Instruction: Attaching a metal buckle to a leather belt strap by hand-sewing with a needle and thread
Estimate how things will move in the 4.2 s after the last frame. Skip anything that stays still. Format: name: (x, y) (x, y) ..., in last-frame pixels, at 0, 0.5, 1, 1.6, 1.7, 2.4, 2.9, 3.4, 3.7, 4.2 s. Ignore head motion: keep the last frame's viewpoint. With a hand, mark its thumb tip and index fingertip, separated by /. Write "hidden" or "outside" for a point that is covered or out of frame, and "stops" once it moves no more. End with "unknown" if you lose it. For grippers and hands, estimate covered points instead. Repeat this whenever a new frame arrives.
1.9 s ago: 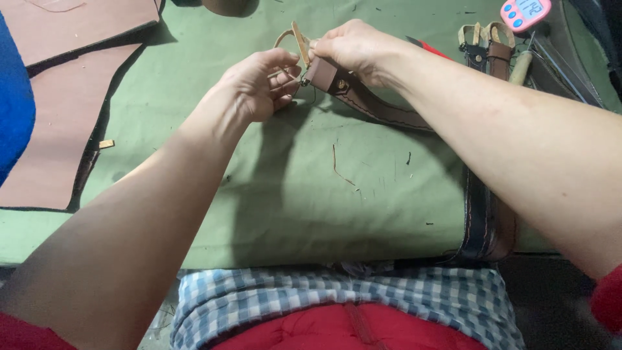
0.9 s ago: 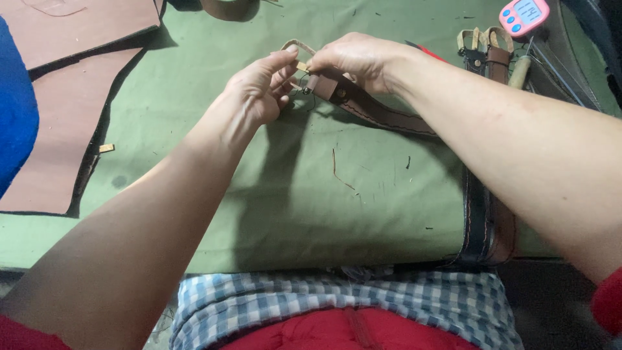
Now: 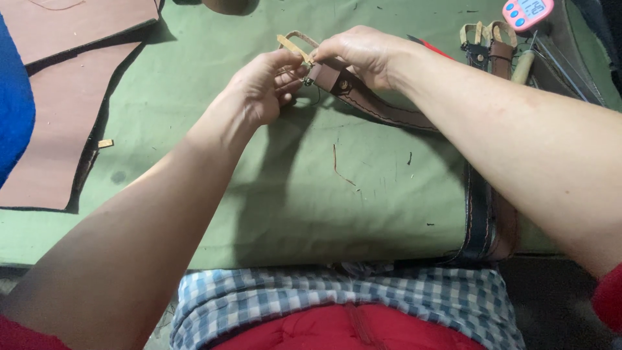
left hand: (300, 57)/(296, 61) (307, 68)/(299, 70) (305, 69)/(301, 69) (309, 64)/(301, 67) (309, 67)/(300, 66) (304, 66)/(302, 68) (309, 71)/(303, 73) (305, 75)/(298, 77) (301, 75)/(290, 74) (309, 68)/(305, 71)
right hand: (311, 58)/(315, 62) (310, 55)/(314, 59) (311, 53)/(312, 55) (315, 47)/(312, 49) (316, 47)/(313, 50) (309, 63)/(315, 68) (315, 60)/(313, 68) (316, 61)/(315, 67) (313, 65)/(318, 69) (319, 62)/(324, 62)

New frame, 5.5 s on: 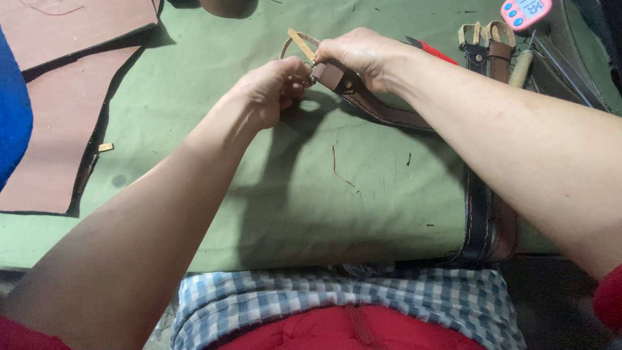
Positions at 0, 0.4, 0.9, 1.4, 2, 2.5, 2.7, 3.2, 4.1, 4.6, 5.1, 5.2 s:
brown leather belt with buckle: (358, 94) (358, 95) (357, 96) (358, 96) (358, 108) stops
thin dark sewing thread: (308, 88) (312, 94) (308, 89) (309, 90) (311, 95) (313, 95) (312, 93) (309, 81) (313, 90) (307, 103) stops
left hand: (308, 74)/(300, 74) (310, 72)/(307, 74) (305, 76)/(304, 75) (308, 75)/(311, 76) (308, 85)/(308, 88) (313, 86)/(313, 91) (306, 85)/(307, 88) (297, 84)/(295, 82) (306, 85)/(301, 84) (301, 83)/(304, 89) (301, 86)/(305, 92) (309, 88)/(307, 92)
right hand: (318, 61)/(319, 66) (317, 61)/(316, 70) (315, 61)/(316, 70) (315, 64)/(315, 70) (315, 78)/(317, 88) (315, 78)/(318, 89) (318, 76)/(319, 85) stops

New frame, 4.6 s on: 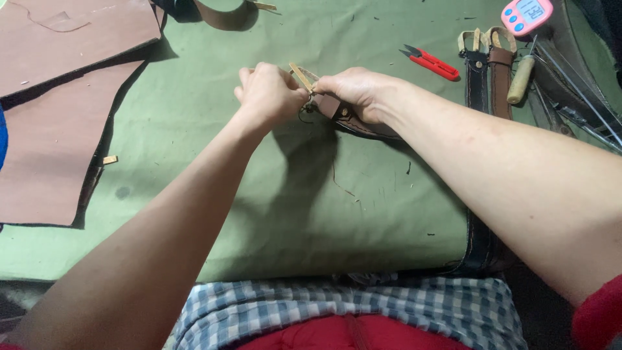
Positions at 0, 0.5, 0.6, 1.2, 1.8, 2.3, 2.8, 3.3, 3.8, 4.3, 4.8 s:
thin dark sewing thread: (304, 113) (305, 114) (305, 116) (302, 100) (304, 94) (309, 99) (307, 97) (307, 97) (309, 100) (302, 93) (302, 93)
left hand: (298, 93)/(302, 99) (298, 97)/(302, 102) (306, 98)/(304, 102) (292, 88)/(294, 104) (293, 89)/(295, 87) (308, 93)/(304, 96) (294, 93)/(295, 88) (297, 96)/(296, 100) (304, 97)/(303, 100) (290, 92)/(290, 105) (283, 87)/(288, 89)

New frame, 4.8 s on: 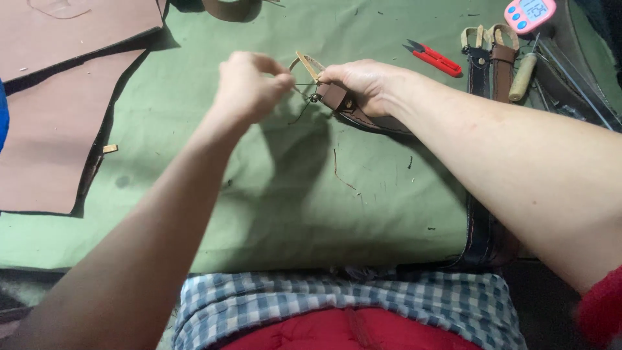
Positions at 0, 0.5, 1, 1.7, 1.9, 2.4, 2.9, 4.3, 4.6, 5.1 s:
thin dark sewing thread: (304, 87) (315, 89) (313, 97) (312, 106) (310, 104) (310, 102) (310, 100) (310, 96) (312, 90) (307, 86)
left hand: (285, 79)/(291, 82) (312, 89)/(312, 87) (311, 82)/(310, 88) (308, 86)/(309, 87) (305, 88)/(306, 90) (310, 86)/(311, 89) (313, 83)/(309, 86) (308, 91)/(303, 93) (311, 90)/(307, 88) (301, 85)/(300, 90)
right hand: (318, 80)/(323, 83) (319, 81)/(323, 82) (307, 69)/(314, 83) (307, 79)/(311, 84) stops

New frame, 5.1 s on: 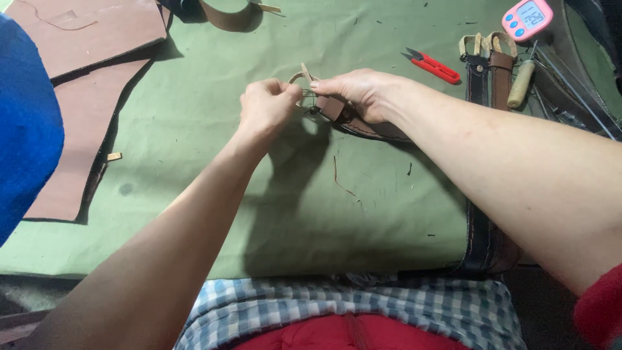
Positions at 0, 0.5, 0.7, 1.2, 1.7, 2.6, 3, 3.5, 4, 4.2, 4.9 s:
thin dark sewing thread: (307, 95) (291, 93) (286, 96) (313, 97) (312, 99) (314, 99) (318, 94) (323, 90) (318, 79) (322, 90) (314, 94)
left hand: (301, 94)/(300, 99) (278, 87)/(279, 86) (246, 88)/(244, 83) (316, 92)/(306, 99) (304, 95)/(304, 108) (306, 93)/(309, 104) (311, 88)/(314, 94) (317, 84)/(319, 87) (317, 89)/(311, 99) (315, 79)/(307, 92) (307, 80)/(296, 87)
right hand: (307, 88)/(321, 93) (307, 89)/(319, 94) (308, 90)/(320, 93) (307, 85)/(317, 93) (317, 87)/(313, 93) (321, 81)/(318, 90) (323, 84)/(326, 91) (327, 83)/(327, 84) (328, 81)/(336, 83) (325, 82)/(328, 84) (319, 92)/(322, 94)

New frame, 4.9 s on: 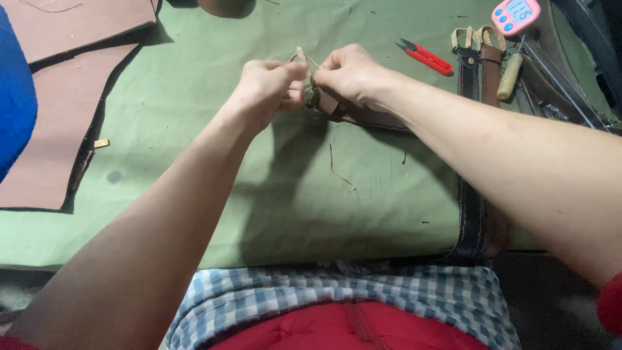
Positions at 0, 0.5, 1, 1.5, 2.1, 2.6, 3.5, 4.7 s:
brown leather belt with buckle: (352, 112) (352, 112) (352, 111) (331, 111) (335, 111) (345, 112) (340, 115) (335, 113)
thin dark sewing thread: (312, 81) (309, 83) (310, 79) (306, 85) (306, 84) (305, 87) (309, 94) (312, 92)
left hand: (306, 66)/(296, 73) (300, 79)/(296, 81) (294, 84)/(298, 81) (293, 82)/(295, 85) (292, 82)/(295, 85) (292, 85)/(292, 83) (299, 91)/(294, 95) (301, 90)/(306, 90)
right hand: (317, 79)/(320, 81) (312, 82)/(319, 77) (315, 79)/(313, 72) (316, 79)/(316, 82) (319, 83)/(314, 88) (311, 88)/(310, 90) (313, 90)/(314, 95) (324, 89)/(319, 100)

